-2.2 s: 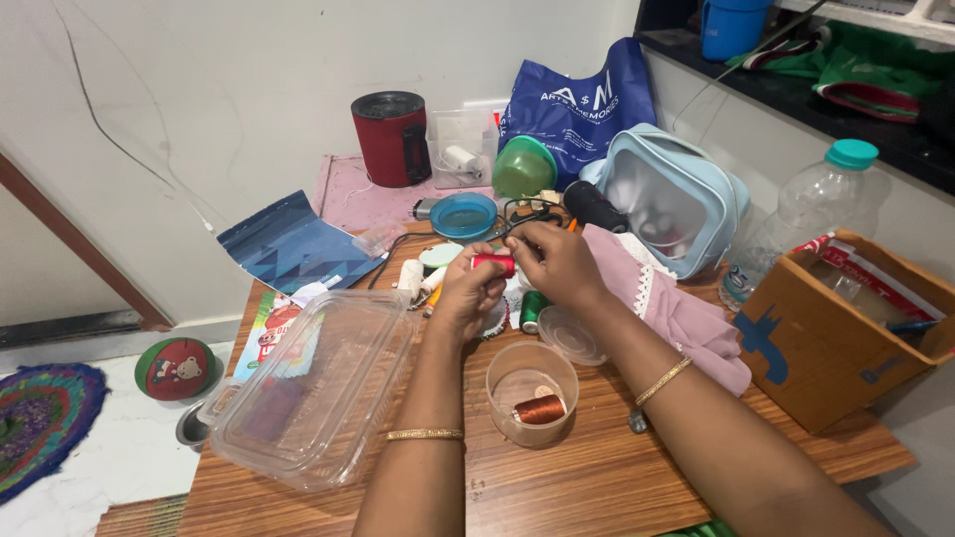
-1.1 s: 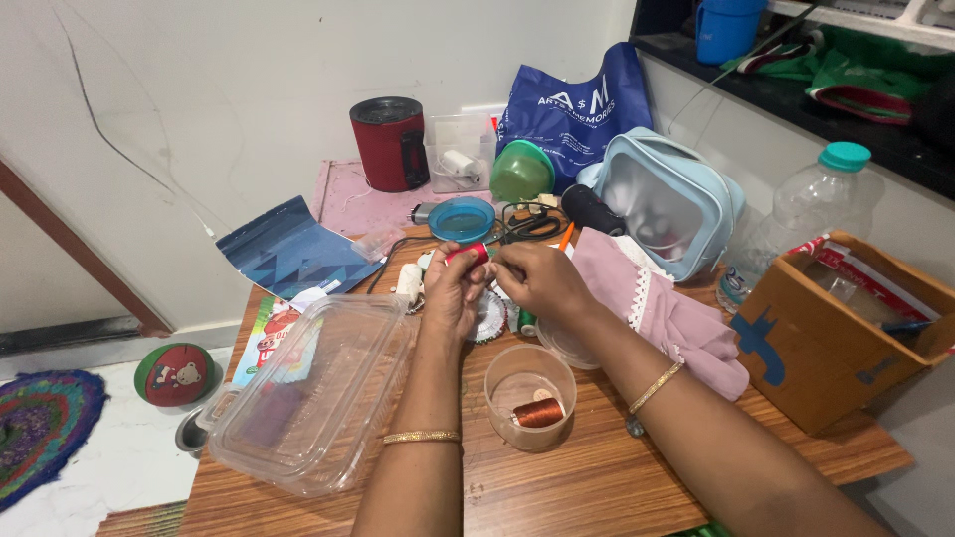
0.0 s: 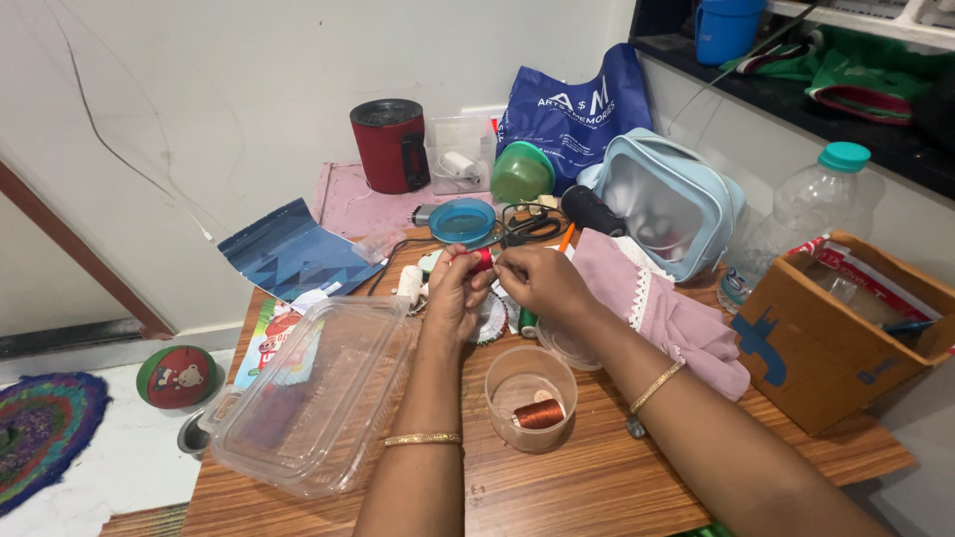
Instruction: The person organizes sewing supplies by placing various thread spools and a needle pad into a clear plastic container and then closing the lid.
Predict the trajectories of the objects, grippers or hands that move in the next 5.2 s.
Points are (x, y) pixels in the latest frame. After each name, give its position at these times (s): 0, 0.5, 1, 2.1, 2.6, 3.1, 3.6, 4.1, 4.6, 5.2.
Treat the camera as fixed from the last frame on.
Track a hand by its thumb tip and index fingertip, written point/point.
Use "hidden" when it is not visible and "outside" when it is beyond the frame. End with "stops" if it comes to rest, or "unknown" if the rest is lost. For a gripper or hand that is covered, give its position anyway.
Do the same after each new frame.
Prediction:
left hand: (474, 254)/(463, 245) (487, 263)/(474, 256) (470, 254)/(462, 247) (462, 254)/(456, 248) (469, 254)/(465, 247) (480, 258)/(471, 251) (490, 263)/(479, 256) (470, 252)/(465, 250) (456, 250)/(451, 248) (453, 251)/(447, 249)
right hand: (498, 271)/(501, 266) (503, 259)/(505, 257) (499, 271)/(498, 266) (533, 248)/(519, 243) (507, 252)/(492, 235) (508, 239)/(495, 248) (514, 230)/(503, 234) (512, 235)/(497, 239) (508, 252)/(490, 247) (486, 270)/(479, 271)

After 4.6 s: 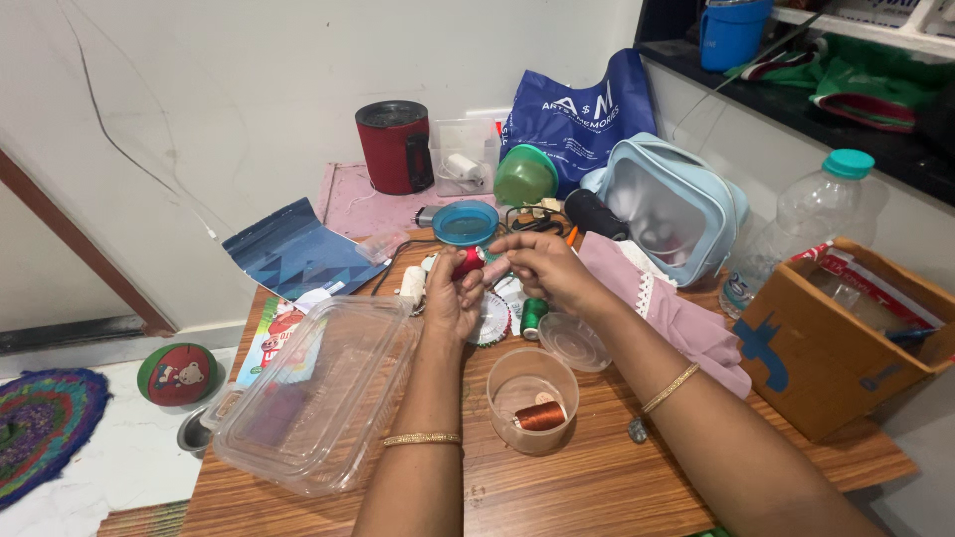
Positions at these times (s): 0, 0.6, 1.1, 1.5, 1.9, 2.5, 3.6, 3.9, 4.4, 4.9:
left hand: (460, 252)/(454, 250) (456, 252)/(450, 250) (452, 251)/(444, 250) (463, 252)/(448, 249) (486, 264)/(471, 251) (470, 256)/(461, 249) (482, 264)/(474, 253) (478, 262)/(472, 253) (473, 256)/(467, 248) (480, 257)/(464, 251)
right hand: (511, 254)/(494, 249) (489, 272)/(483, 273) (486, 292)/(489, 292) (483, 285)/(483, 285) (504, 259)/(505, 260) (497, 267)/(494, 260) (509, 241)/(500, 241) (504, 258)/(501, 253) (501, 263)/(502, 254) (499, 286)/(502, 274)

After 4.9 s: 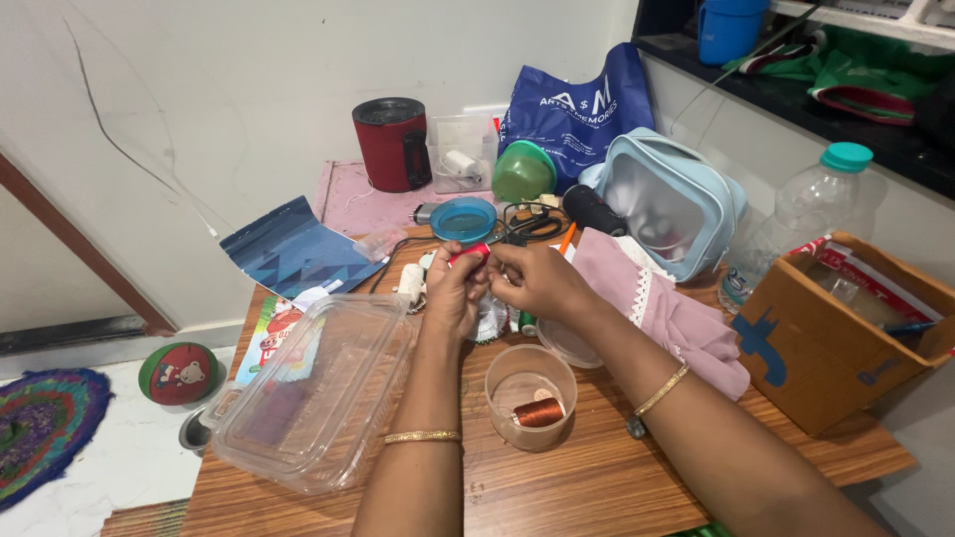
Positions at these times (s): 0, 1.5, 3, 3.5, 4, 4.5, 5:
right hand: (496, 283)/(499, 270) (524, 235)/(519, 229) (488, 263)/(479, 242) (488, 270)/(480, 249) (489, 269)/(487, 258) (498, 268)/(501, 258) (507, 254)/(494, 226)

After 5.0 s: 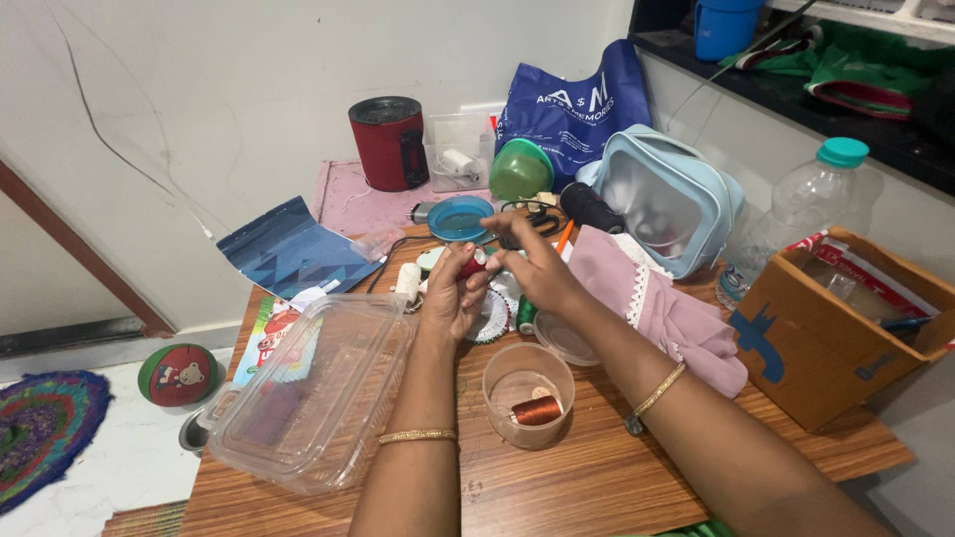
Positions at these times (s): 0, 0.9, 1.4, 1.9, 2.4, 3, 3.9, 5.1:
red thread spool: (470, 265) (462, 247) (469, 251) (483, 252) (478, 251) (470, 250) (503, 277) (483, 258)
left hand: (468, 246)/(468, 250) (472, 257)/(448, 235) (481, 266)/(460, 236) (491, 265)/(477, 236) (486, 261)/(470, 242) (485, 254)/(471, 227) (515, 294)/(523, 267) (500, 259)/(495, 241)
right hand: (503, 253)/(490, 225) (493, 265)/(499, 271) (500, 249)/(522, 197) (491, 267)/(491, 237) (491, 260)/(483, 253) (497, 254)/(488, 261) (511, 245)/(515, 243) (528, 232)/(533, 219)

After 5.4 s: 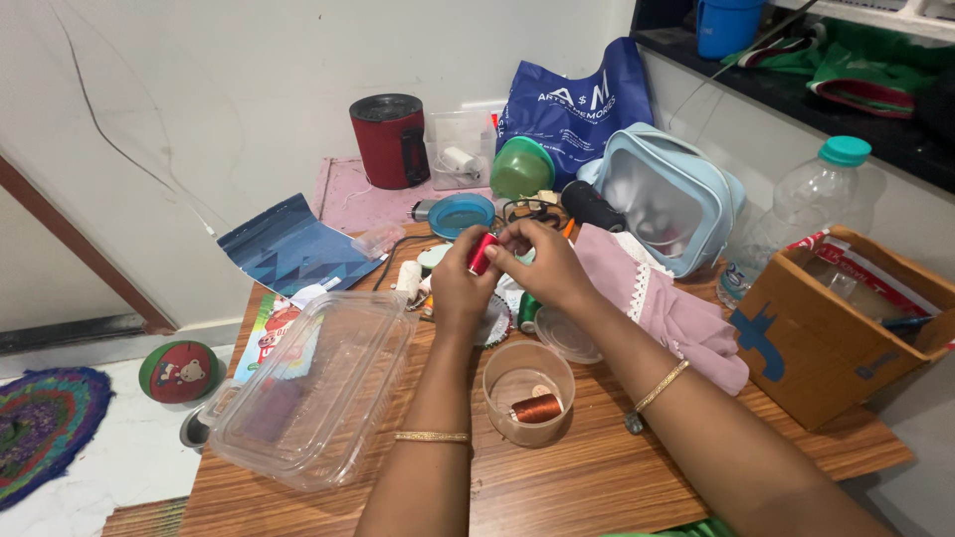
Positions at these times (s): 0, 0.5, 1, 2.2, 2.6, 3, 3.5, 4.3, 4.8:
red thread spool: (482, 254) (476, 253) (481, 253) (486, 258) (488, 259) (491, 267) (498, 276) (469, 248) (475, 248)
left hand: (500, 251)/(480, 228) (489, 247)/(471, 226) (492, 254)/(475, 225) (502, 258)/(487, 245) (492, 249)/(492, 251) (490, 254)/(498, 254) (503, 262)/(512, 259) (458, 236)/(467, 236) (487, 244)/(478, 231)
right hand: (492, 254)/(501, 239) (497, 250)/(501, 252) (497, 252)/(498, 254) (509, 257)/(510, 253) (509, 258)/(509, 250) (509, 255)/(511, 248) (515, 251)/(517, 240) (525, 231)/(520, 242) (540, 227)/(545, 204)

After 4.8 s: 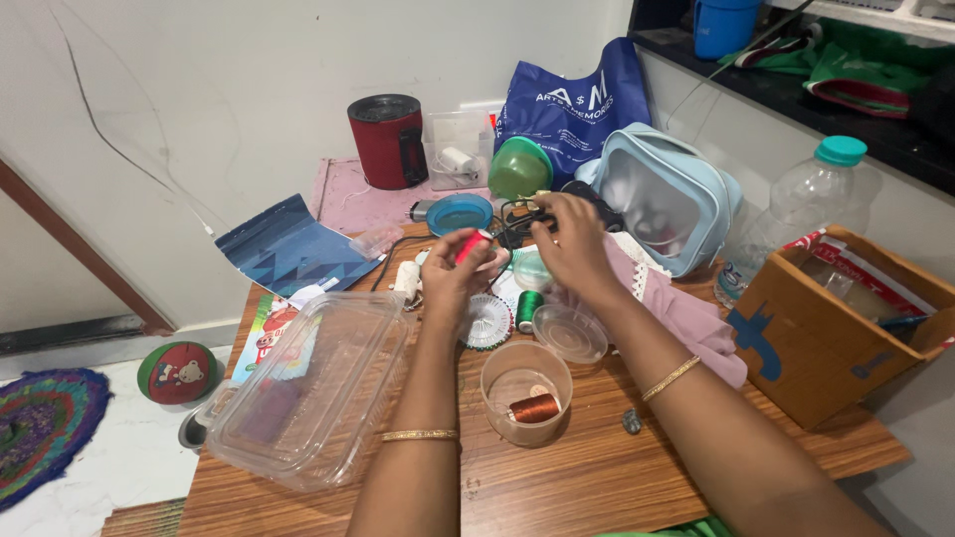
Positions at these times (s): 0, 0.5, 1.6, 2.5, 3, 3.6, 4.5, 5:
red thread spool: (472, 248) (470, 243) (462, 250) (467, 241) (486, 255) (502, 261) (474, 242) (482, 244)
left hand: (484, 244)/(475, 231) (486, 248)/(473, 226) (464, 237)/(464, 241) (477, 242)/(465, 230) (476, 249)/(488, 248) (499, 257)/(503, 248) (471, 239)/(471, 235) (474, 243)/(480, 239)
right hand: (537, 227)/(542, 204) (488, 257)/(486, 271) (613, 189)/(625, 184) (497, 269)/(499, 264) (511, 247)/(510, 244) (522, 227)/(522, 223) (490, 278)/(492, 278) (506, 256)/(510, 256)

